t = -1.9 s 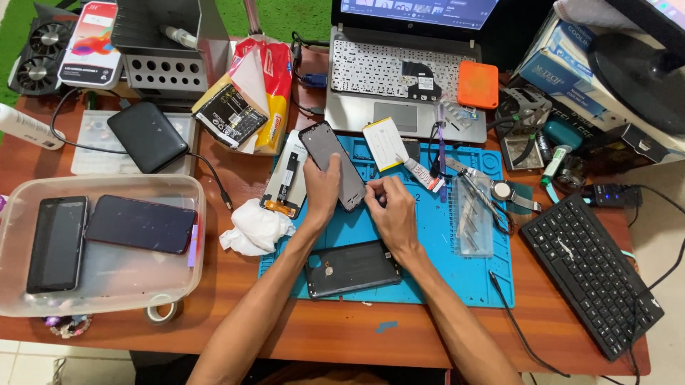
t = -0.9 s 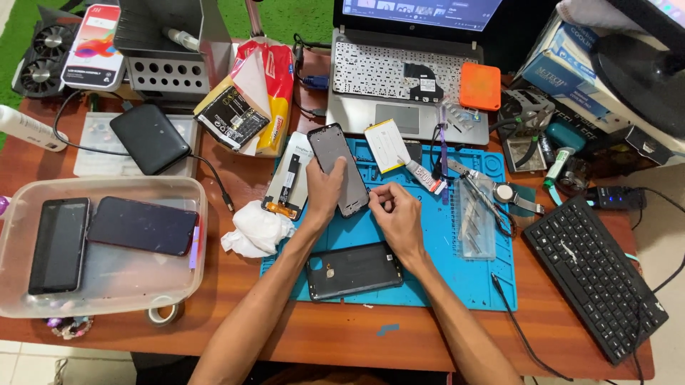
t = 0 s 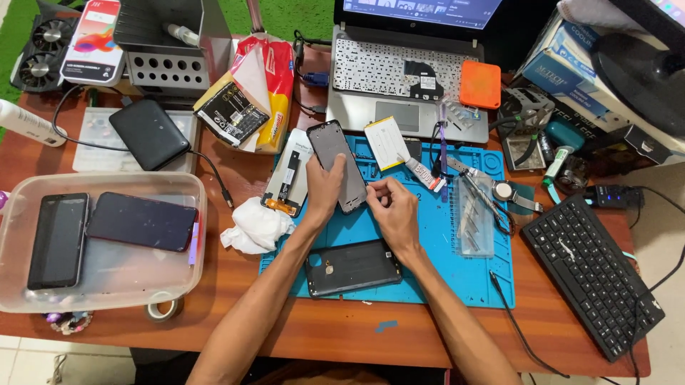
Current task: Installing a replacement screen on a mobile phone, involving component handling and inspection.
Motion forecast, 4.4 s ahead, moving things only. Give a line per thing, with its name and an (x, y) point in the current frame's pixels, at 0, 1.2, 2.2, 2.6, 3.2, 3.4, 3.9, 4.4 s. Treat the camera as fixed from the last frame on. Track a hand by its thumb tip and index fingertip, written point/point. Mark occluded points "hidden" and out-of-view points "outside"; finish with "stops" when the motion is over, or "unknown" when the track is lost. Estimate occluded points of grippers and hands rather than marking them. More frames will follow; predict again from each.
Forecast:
grey phone mid-frame with black rim: (337, 165) (337, 164) (337, 164) (336, 164) (337, 164) (338, 165) (339, 165) (351, 169)
left hand: (342, 151)/(343, 147) (341, 150)/(341, 147) (340, 149)/(339, 146) (340, 151)/(341, 148) (339, 150)/(340, 148) (341, 151)/(342, 148) (352, 147)/(344, 147) (361, 157)/(364, 154)

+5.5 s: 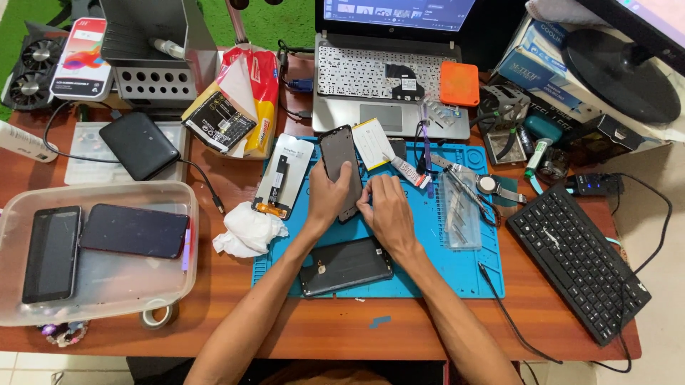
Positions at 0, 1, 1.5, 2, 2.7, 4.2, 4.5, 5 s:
left hand: (345, 161)/(350, 157) (341, 156)/(342, 157) (345, 154)/(333, 151) (343, 152)/(338, 154) (341, 153)/(342, 151) (352, 167)/(355, 167) (350, 165)/(354, 156) (354, 170)/(356, 150)
right hand: (368, 193)/(370, 199) (382, 180)/(383, 194) (373, 180)/(366, 178) (362, 185)/(361, 190) (365, 190)/(367, 194) (361, 198)/(365, 199) stops

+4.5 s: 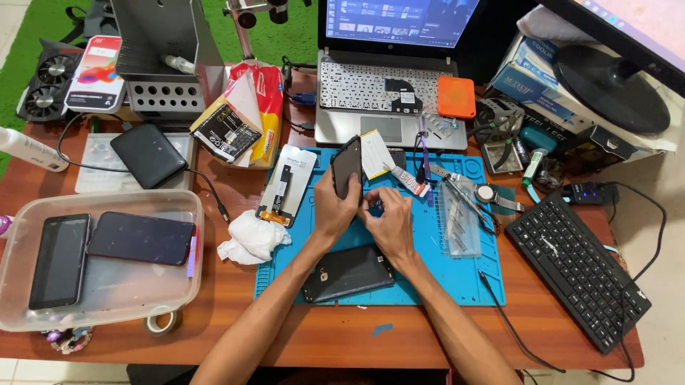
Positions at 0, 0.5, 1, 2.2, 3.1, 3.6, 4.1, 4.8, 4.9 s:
grey phone mid-frame with black rim: (347, 169) (353, 173) (351, 174) (349, 176) (328, 176) (329, 176) (332, 178) (317, 171) (319, 171)
left hand: (352, 174)/(356, 164) (356, 178)/(357, 159) (355, 177)/(356, 158) (352, 178)/(351, 158) (335, 159)/(338, 162) (344, 157)/(341, 163) (349, 157)/(344, 165) (334, 149)/(325, 152) (336, 148)/(324, 150)
right hand: (364, 205)/(365, 205) (360, 203)/(365, 207) (364, 203)/(366, 206) (366, 199)/(365, 203) (360, 192)/(360, 197) (364, 196)/(360, 193) (363, 191)/(358, 197) (366, 199)/(367, 195) (365, 200)/(366, 199)

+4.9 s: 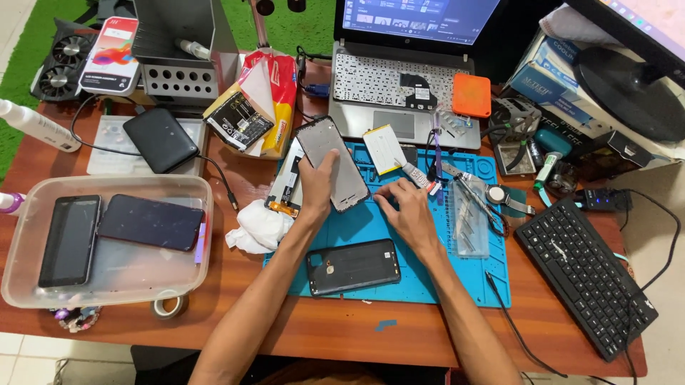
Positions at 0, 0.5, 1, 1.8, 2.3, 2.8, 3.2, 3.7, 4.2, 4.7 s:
left hand: (350, 141)/(337, 143) (351, 143)/(336, 142) (339, 151)/(324, 149) (354, 148)/(332, 145) (356, 156)/(345, 151) (349, 152)/(345, 152) stops
right hand: (375, 195)/(376, 194) (385, 184)/(382, 182) (377, 191)/(374, 189) (372, 198)/(371, 197) stops

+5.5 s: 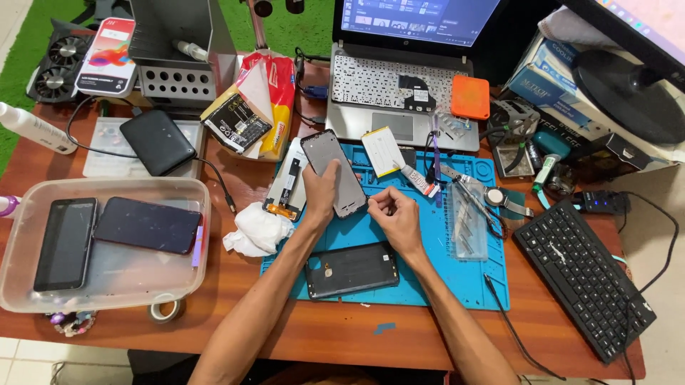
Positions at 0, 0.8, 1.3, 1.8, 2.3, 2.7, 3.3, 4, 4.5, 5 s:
left hand: (354, 154)/(349, 158) (352, 154)/(347, 159) (351, 157)/(349, 162) (354, 157)/(352, 162) (352, 155)/(349, 160) (354, 156)/(351, 162) (351, 155)/(350, 160) (351, 153)/(350, 161) (352, 143)/(336, 148) (353, 146)/(337, 149)

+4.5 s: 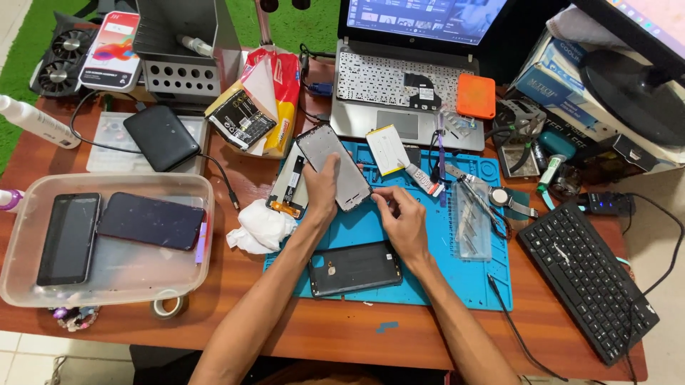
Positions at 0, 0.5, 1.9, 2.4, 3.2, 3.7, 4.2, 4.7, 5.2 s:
left hand: (357, 141)/(340, 146) (357, 144)/(341, 147) (360, 149)/(352, 159) (354, 150)/(350, 155) (353, 151)/(352, 156) (359, 153)/(357, 159) (357, 151)/(352, 160) (361, 149)/(354, 156) (363, 152)/(358, 159)

